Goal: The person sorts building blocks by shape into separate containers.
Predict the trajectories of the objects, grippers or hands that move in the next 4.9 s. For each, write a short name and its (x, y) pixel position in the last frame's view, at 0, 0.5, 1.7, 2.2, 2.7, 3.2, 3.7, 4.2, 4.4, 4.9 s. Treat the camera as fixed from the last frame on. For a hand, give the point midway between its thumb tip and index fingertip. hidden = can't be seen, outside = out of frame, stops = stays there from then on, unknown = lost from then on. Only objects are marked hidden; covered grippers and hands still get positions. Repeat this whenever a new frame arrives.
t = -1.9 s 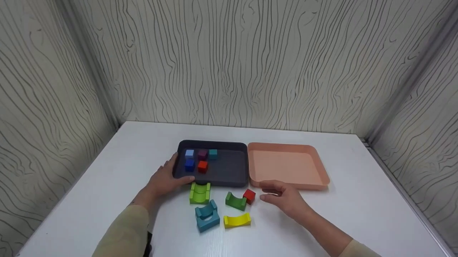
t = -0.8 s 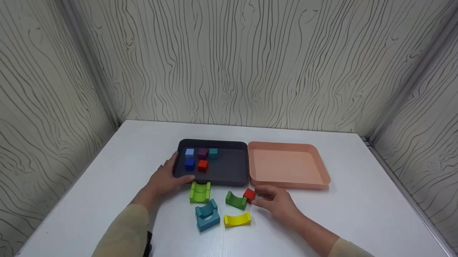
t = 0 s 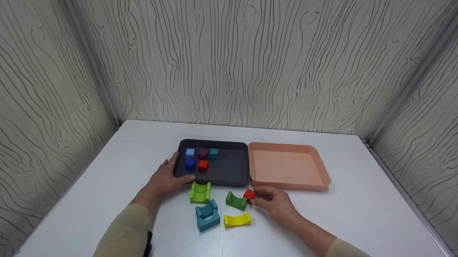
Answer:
red cube block: (249, 195) (249, 194) (254, 194) (251, 179) (240, 166) (227, 157) (220, 157) (217, 157) (217, 159) (216, 161)
right hand: (257, 201) (255, 202) (260, 198) (257, 184) (247, 170) (235, 162) (228, 161) (225, 161) stops

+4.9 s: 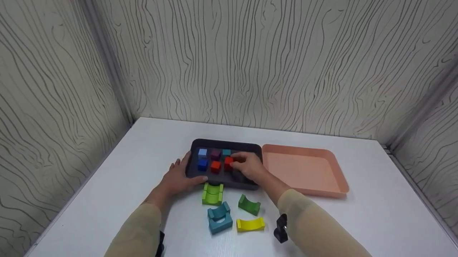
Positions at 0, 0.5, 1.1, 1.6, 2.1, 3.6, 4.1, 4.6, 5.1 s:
right hand: (236, 166) (235, 168) (234, 168) (243, 160) (275, 157) (342, 180) (341, 184) stops

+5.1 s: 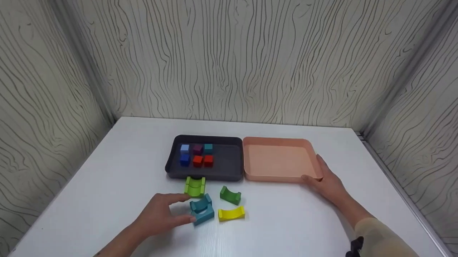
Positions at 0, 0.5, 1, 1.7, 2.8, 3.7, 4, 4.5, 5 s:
teal arch block: (203, 216) (203, 216) (203, 216) (203, 215) (197, 213) (232, 166) (247, 154) (262, 143) (267, 140)
left hand: (200, 213) (203, 225) (205, 225) (207, 223) (200, 219) (233, 173) (248, 161) (263, 149) (269, 145)

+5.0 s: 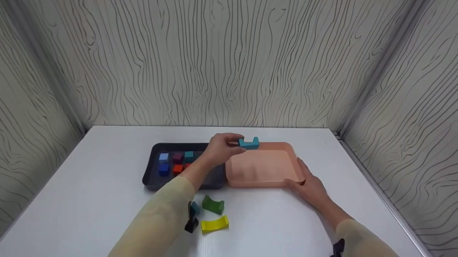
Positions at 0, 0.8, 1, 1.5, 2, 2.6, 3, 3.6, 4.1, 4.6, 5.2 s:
teal arch block: (249, 145) (252, 145) (254, 147) (260, 151) (262, 154) (264, 157) stops
left hand: (250, 150) (253, 150) (256, 152) (263, 156) (265, 159) (267, 160) (267, 153) (253, 149) (225, 161) (215, 186) (217, 223)

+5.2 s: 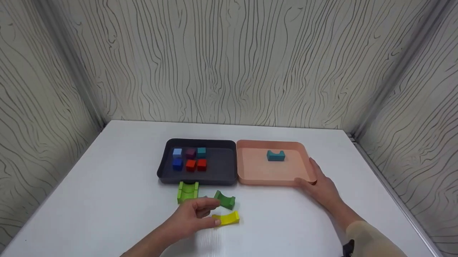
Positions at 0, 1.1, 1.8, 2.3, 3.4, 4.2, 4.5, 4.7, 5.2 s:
yellow arch block: (227, 219) (227, 219) (225, 218) (225, 219) (237, 190) (269, 155) (277, 149) (281, 148) (285, 152)
left hand: (227, 217) (227, 226) (226, 227) (225, 226) (236, 196) (267, 161) (275, 154) (279, 152) (284, 156)

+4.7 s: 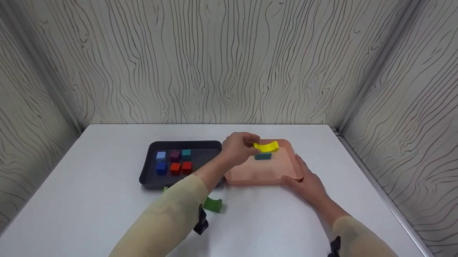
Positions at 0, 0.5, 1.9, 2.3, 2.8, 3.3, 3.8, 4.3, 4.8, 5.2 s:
yellow arch block: (266, 147) (271, 151) (281, 168) stops
left hand: (265, 151) (270, 155) (281, 170) (283, 171) (281, 162) (262, 156) (226, 163) (192, 176) (174, 195) (170, 199)

